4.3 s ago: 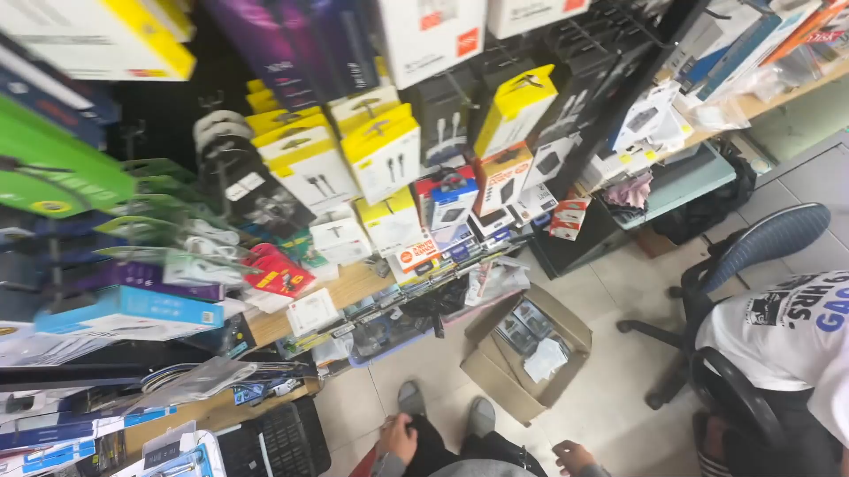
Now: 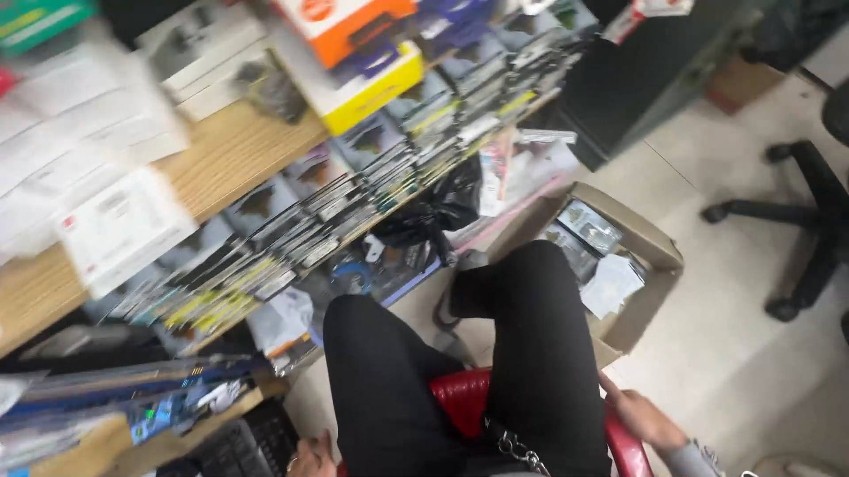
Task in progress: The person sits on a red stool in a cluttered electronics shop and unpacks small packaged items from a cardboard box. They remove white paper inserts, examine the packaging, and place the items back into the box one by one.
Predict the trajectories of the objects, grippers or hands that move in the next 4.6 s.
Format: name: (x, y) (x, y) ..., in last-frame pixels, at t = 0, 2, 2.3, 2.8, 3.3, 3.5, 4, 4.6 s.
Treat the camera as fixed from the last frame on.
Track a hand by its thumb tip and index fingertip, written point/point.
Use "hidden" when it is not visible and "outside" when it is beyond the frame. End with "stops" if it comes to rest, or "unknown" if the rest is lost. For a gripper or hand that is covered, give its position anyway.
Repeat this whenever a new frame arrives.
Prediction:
stack of white paper sleeves: (612, 284) (624, 278) (655, 274) (510, 339) (550, 262) (549, 226) (526, 193) (466, 299)
screen protector box with handwritten label: hidden (608, 278) (608, 278) (608, 278) (608, 278) (608, 278) (614, 274) (642, 247)
right hand: (608, 388)/(586, 372) (609, 284)/(618, 286) (639, 290)/(637, 275) (525, 358)/(506, 356) (623, 284)/(633, 286) (617, 299)/(613, 271) (604, 297)/(591, 276) (611, 258)/(671, 224)

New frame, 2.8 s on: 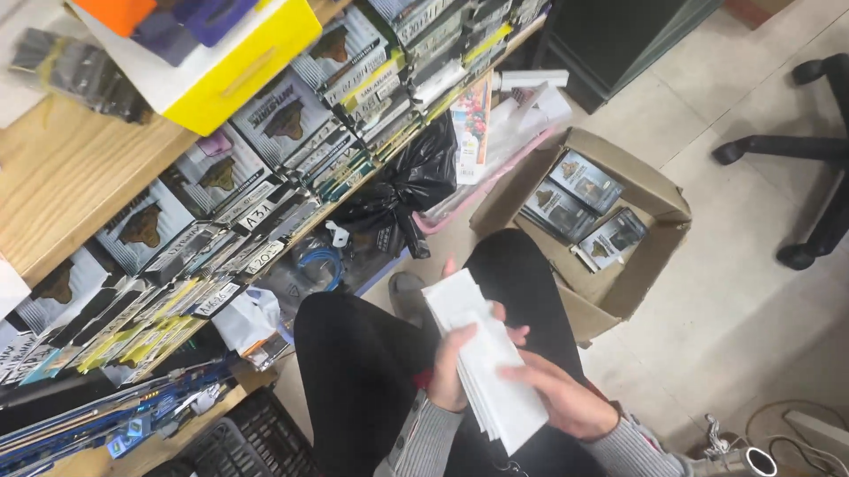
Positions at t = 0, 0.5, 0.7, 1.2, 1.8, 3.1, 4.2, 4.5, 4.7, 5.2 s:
stack of white paper sleeves: (484, 358) (525, 279) (522, 230) (491, 182) (428, 313) (345, 381) (369, 392) hidden hidden hidden
screen protector box with handwritten label: (609, 240) (609, 240) (609, 240) (612, 233) (645, 222) (427, 421) (424, 435) (430, 429) (421, 432) (431, 430)
left hand: (473, 325)/(452, 266) (556, 300)/(522, 274) (562, 268)/(529, 248) (481, 264)/(475, 246) (419, 291)/(395, 267) (283, 394)/(277, 357) (334, 442)/(344, 390) (379, 429)/(392, 393) (355, 440)/(372, 374) (388, 429)/(393, 381)
right hand: (505, 372)/(485, 364) (621, 250)/(633, 250) (614, 262)/(610, 230) (601, 259)/(587, 236) (608, 238)/(683, 192) (387, 465)/(398, 379) (395, 464)/(397, 383) (407, 453)/(424, 372) (400, 457)/(422, 377) (402, 444)/(422, 381)

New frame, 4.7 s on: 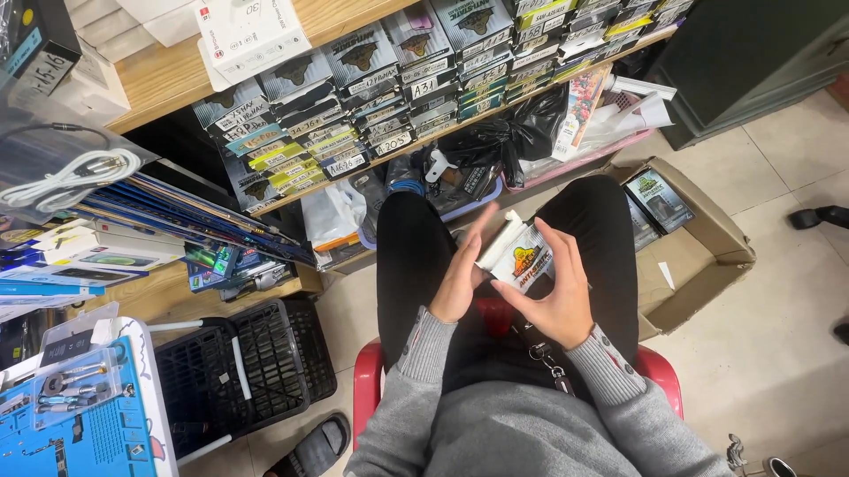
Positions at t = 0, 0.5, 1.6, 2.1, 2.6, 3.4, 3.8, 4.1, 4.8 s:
screen protector box with handwritten label: (525, 261) (531, 266) (549, 260) (549, 255) (539, 243) (728, 195) (665, 302) (656, 301) (659, 293)
left hand: (482, 240)/(501, 208) (503, 248)/(516, 216) (532, 274)/(527, 257) (532, 272)/(521, 265) (524, 256)/(514, 251) (468, 221)/(467, 206) (447, 227)/(438, 213) stops
right hand: (496, 285)/(540, 220) (495, 285)/(538, 224) (518, 273)/(546, 235) (522, 268)/(557, 228) (558, 261)/(587, 218) (720, 216)/(718, 214) (656, 297)/(668, 309) (651, 299)/(660, 318) (650, 286)/(657, 308)

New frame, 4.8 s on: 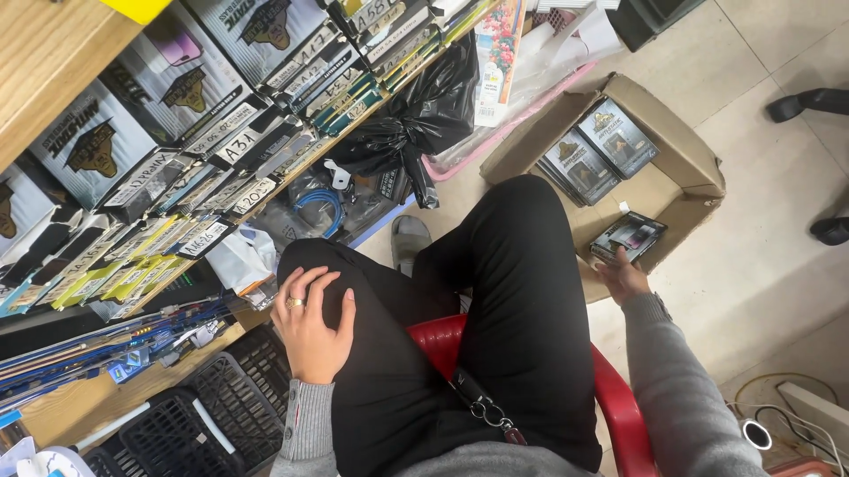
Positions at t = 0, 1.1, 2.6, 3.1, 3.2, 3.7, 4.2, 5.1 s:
screen protector box with handwritten label: (627, 237) (615, 280) stops
dark screen protector box: (90, 307) (90, 307) (190, 452) (403, 348) (422, 348) (432, 340) (682, 460) (637, 265)
left hand: (350, 292)/(340, 277) (278, 332)/(276, 315) (183, 455)/(166, 450) (402, 410)/(402, 423) (395, 411)/(386, 410) (397, 310)/(425, 302) (423, 328)/(440, 327) (424, 323)/(434, 333)
right hand: (616, 242)/(626, 257) (586, 192)/(579, 179) (440, 318)/(425, 302) (474, 277)/(456, 268) (471, 278)/(473, 264) (427, 395)/(461, 334) outside (633, 274)/(644, 281)

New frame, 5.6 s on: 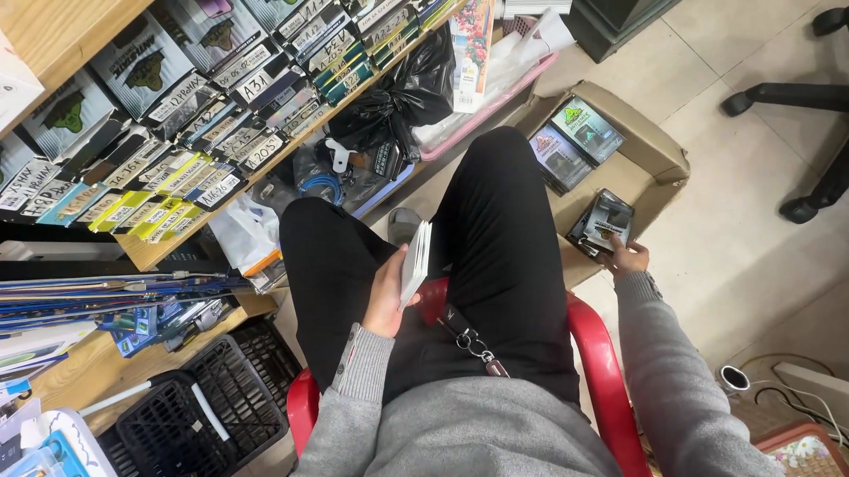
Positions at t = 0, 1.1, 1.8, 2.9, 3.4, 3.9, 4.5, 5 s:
dark screen protector box: (608, 223) (597, 214) (560, 270) stops
thin stack of white paper sleeves: (415, 262) (415, 258) (395, 243) (379, 251) (417, 281) (416, 248) (415, 272) (408, 247)
left hand: (407, 242)/(418, 256) (404, 244)/(416, 253) (349, 244)/(355, 242) (371, 243)/(385, 239) (418, 276)/(432, 258) (412, 278)/(381, 227) (408, 271)/(442, 271) (375, 255)/(407, 246)
right hand: (612, 231)/(627, 242) (603, 246)/(624, 250) (403, 247)/(411, 225) (473, 180)/(474, 167) (417, 223)/(426, 212) (424, 223)/(430, 213) (410, 237)/(413, 223) (453, 195)/(457, 195)

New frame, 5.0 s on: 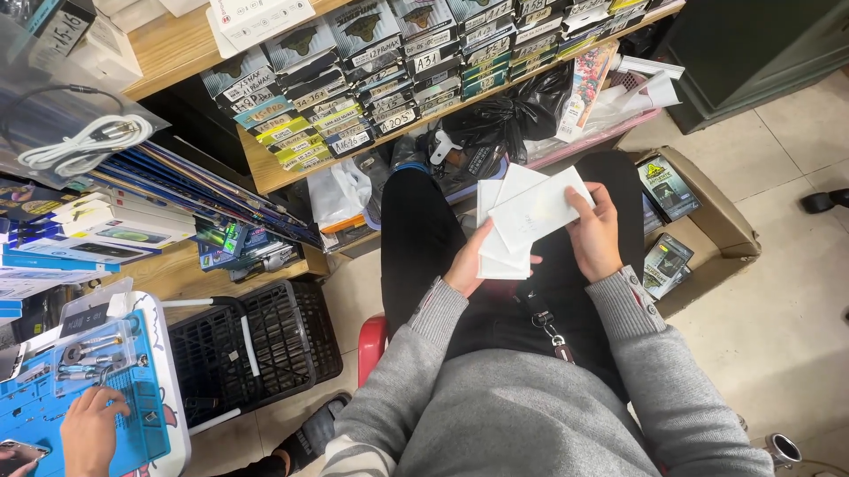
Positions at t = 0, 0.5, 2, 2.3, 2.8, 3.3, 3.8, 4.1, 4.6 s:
thin stack of white paper sleeves: (519, 220) (523, 220) (493, 210) (485, 204) (488, 210) (512, 234) (515, 236) (513, 234) (511, 224)
left hand: (502, 211)/(519, 219) (516, 222)/(516, 222) (478, 202)/(473, 197) (465, 198)/(456, 196) (471, 201)/(475, 196) (524, 226)/(520, 221) (526, 227)/(526, 227) (519, 224)/(523, 228) (505, 210)/(514, 217)
right hand: (569, 188)/(571, 189) (575, 184)/(576, 179) (542, 197)/(542, 200) (567, 188)/(570, 192) (516, 223)/(535, 221) (524, 222)/(536, 178) (537, 206)/(544, 200) (543, 199)/(548, 197) (564, 191)/(561, 191)

